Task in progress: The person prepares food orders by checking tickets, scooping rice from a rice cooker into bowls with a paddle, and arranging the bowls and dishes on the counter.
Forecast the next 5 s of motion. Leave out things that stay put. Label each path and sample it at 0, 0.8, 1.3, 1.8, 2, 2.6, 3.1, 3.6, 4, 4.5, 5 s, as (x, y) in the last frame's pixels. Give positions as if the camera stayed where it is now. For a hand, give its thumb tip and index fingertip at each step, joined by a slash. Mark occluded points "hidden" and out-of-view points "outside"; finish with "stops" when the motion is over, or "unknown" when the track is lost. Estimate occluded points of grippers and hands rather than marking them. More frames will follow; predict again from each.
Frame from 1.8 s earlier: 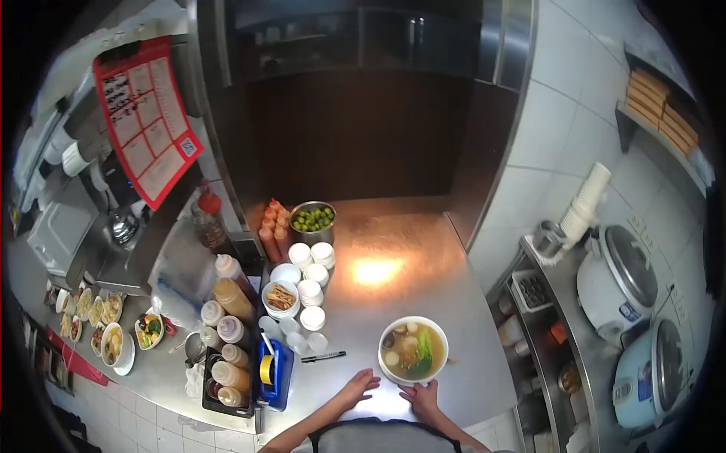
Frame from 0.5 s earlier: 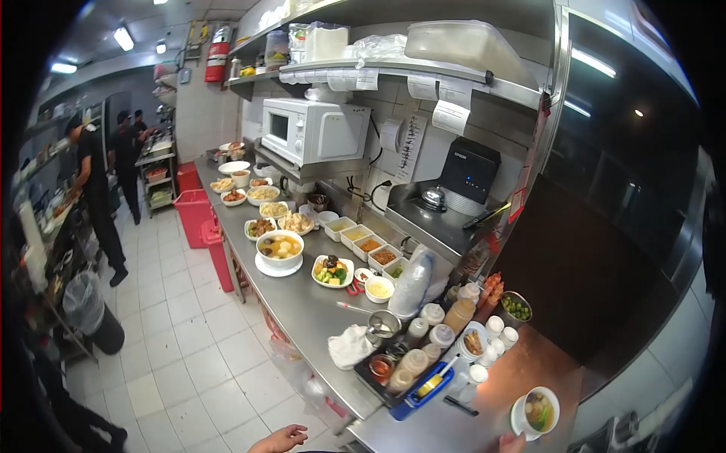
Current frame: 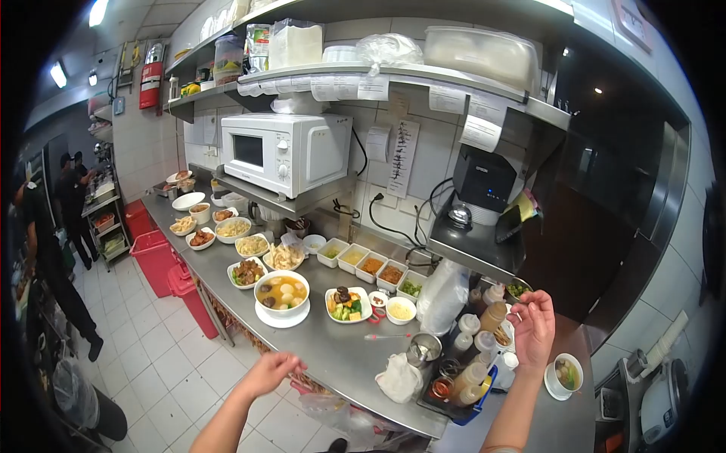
white paper order ticket: (373, 87) (366, 111) hidden hidden hidden hidden (282, 236) stops
printed order ticket with smudges: (347, 87) (347, 87) (347, 87) (347, 87) (344, 86) (403, 101) (397, 98) (391, 94) (386, 91) (405, 92) (407, 94)
left hand: (296, 360)/(301, 368) (345, 113)/(354, 107) (289, 231)/(286, 228) (291, 244)/(291, 226) (263, 225)/(289, 228) (382, 92)/(394, 87) (231, 141)/(241, 124) (233, 233)/(235, 242) (298, 205)/(309, 196) (388, 96)/(394, 87) (389, 105)/(394, 88)
right hand: (537, 303)/(535, 296) (426, 312)/(426, 309) (364, 287)/(367, 287) (332, 148)/(336, 142) (341, 93)/(343, 83) (414, 108)/(410, 96) (405, 97)/(410, 85) (357, 210)/(362, 203) (380, 339)/(387, 335) (385, 371)/(392, 365) (388, 367)/(393, 364)

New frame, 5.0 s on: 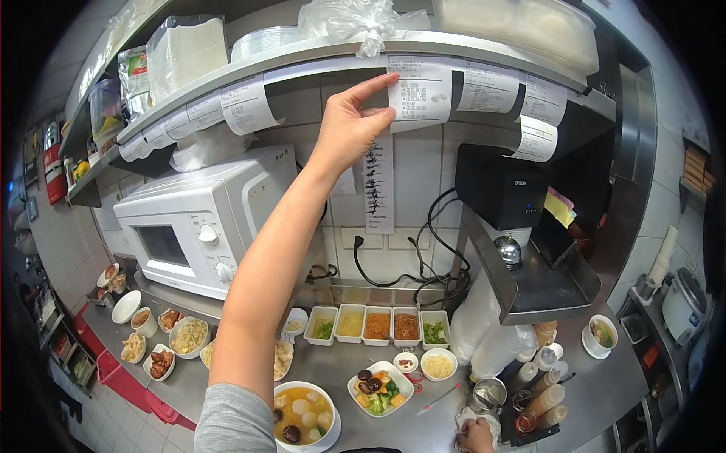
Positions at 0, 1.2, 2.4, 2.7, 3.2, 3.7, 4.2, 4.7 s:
square dish of beef and greens: (221, 396) (221, 396) (223, 410) (262, 411) (420, 445) (414, 443) (430, 440) (422, 446)
white wiping cloth: (476, 427) (476, 427) (476, 427) (476, 427) (476, 427) (476, 427) (441, 420) (430, 417)
left hand: (398, 112)/(396, 78) (369, 223)/(375, 192) (202, 419)/(202, 412) (226, 422)/(234, 421) (393, 445)/(401, 431) (197, 105)/(204, 74) (313, 179)/(322, 162) (416, 427)/(411, 429)
right hand: (465, 434)/(466, 428) (459, 438)/(466, 429) (438, 425)/(445, 414) (449, 439)/(453, 429) (460, 427)/(464, 420) (442, 424)/(439, 426) (425, 418)/(423, 420) (432, 426)/(437, 421)

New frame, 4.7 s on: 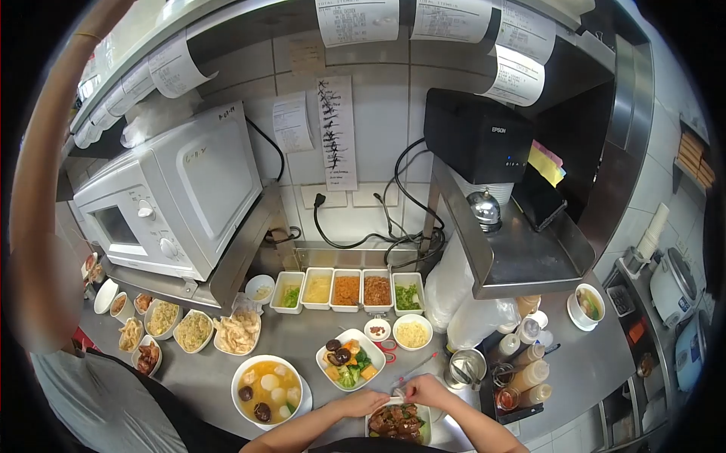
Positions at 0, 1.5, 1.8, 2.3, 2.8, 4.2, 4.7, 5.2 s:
square dish of beef and greens: (397, 422) (399, 423) (397, 423) (388, 418) (407, 426) (582, 376) stops
white wiping cloth: (404, 392) (428, 389) (438, 407) (438, 407) (438, 407) (438, 407) (440, 411) (429, 419)
left hand: (388, 403)/(385, 405) (384, 397)/(384, 394) (374, 404)/(375, 400) (357, 431)/(364, 410) (367, 425)/(381, 407) (406, 432)/(406, 426) (433, 425)/(432, 413) (415, 417)/(415, 412)
right hand: (407, 401)/(411, 396) (427, 407)/(431, 406) (430, 420)/(435, 421) (448, 406)/(448, 399) (446, 415)/(433, 403) (589, 382)/(584, 376) (517, 414)/(513, 405) (435, 429)/(435, 423)

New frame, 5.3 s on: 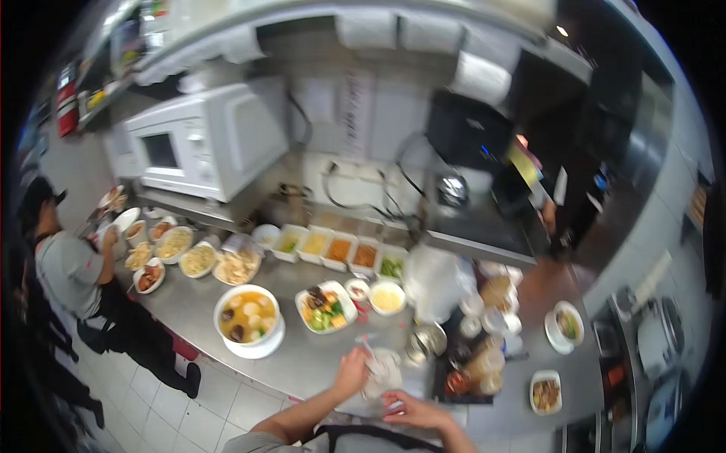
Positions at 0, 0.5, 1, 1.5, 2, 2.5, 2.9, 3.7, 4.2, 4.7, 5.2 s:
small empty white bowl: hidden (515, 289) hidden hidden hidden (538, 332) stops
small bowl of fried strips: hidden (501, 302) (501, 302) (501, 302) (501, 302) (501, 302) (501, 302) (506, 296) (501, 270) (482, 277) (486, 278)
short stack of white bowls: hidden (495, 311) (495, 311) (495, 311) (495, 311) (495, 311) (495, 311) (495, 311) (495, 306) (493, 305) (506, 299)
left hand: (364, 368)/(368, 356) (373, 367)/(374, 347) (369, 368)/(369, 346) (371, 369)/(372, 348) (374, 366)/(376, 346) (372, 368)/(377, 349) (502, 340)/(498, 333) (510, 310)/(505, 309) (506, 282)/(503, 280) (491, 283)/(486, 281) (552, 261)/(552, 259)
right hand: (385, 418)/(382, 403) (525, 299)/(523, 296) (496, 283)/(499, 274) (491, 287)/(495, 274) (499, 270)/(505, 251) (532, 345)/(544, 324) (528, 345)/(538, 322) (527, 319)/(526, 308) (511, 319)/(509, 303) (499, 316)/(502, 292) (512, 309)/(516, 289)

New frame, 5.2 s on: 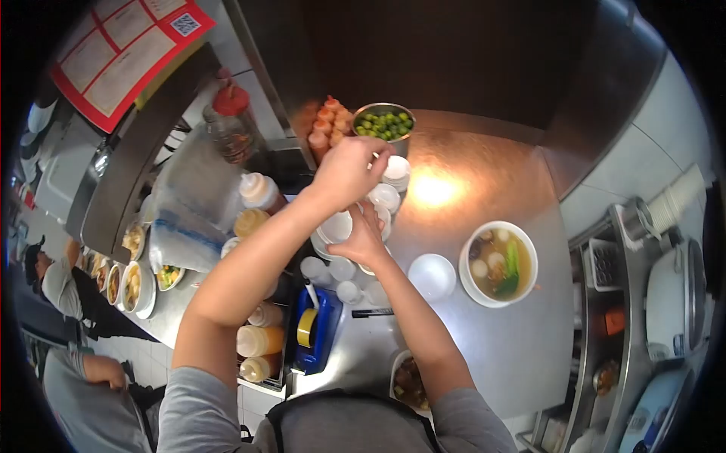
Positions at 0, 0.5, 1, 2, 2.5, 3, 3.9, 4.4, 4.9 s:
small empty white bowl: (431, 277) (431, 277) (430, 284) (357, 364) (350, 368) (342, 372) stops
short stack of white bowls: (336, 228) (417, 273) (426, 280) (350, 362) (348, 366) stops
pinch of chopped green onion: hidden hidden hidden hidden hidden hidden hidden (116, 246) (108, 285)
left hand: (383, 157)/(388, 151) (412, 275)/(411, 254) (414, 277)/(414, 260) (122, 394)/(132, 382) unknown
right hand: (337, 248)/(347, 211) (409, 293)/(426, 258) (439, 288)/(447, 272) (374, 374)/(385, 367) unknown

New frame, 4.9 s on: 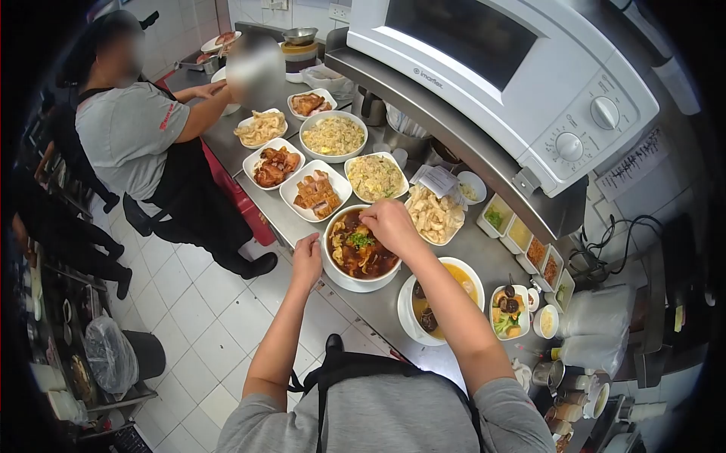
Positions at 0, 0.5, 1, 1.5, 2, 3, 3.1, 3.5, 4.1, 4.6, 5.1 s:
bowl of dark soup with saucer: (362, 245) (364, 244) (355, 252) (388, 336) (428, 429) outside outside outside (621, 403) (611, 375) (606, 373)
left hand: (315, 243)/(316, 235) (326, 217)/(340, 223) (328, 222)/(345, 228) unknown
right hand: (367, 226)/(361, 221) (392, 289)/(386, 284) (394, 265)/(380, 260) unknown

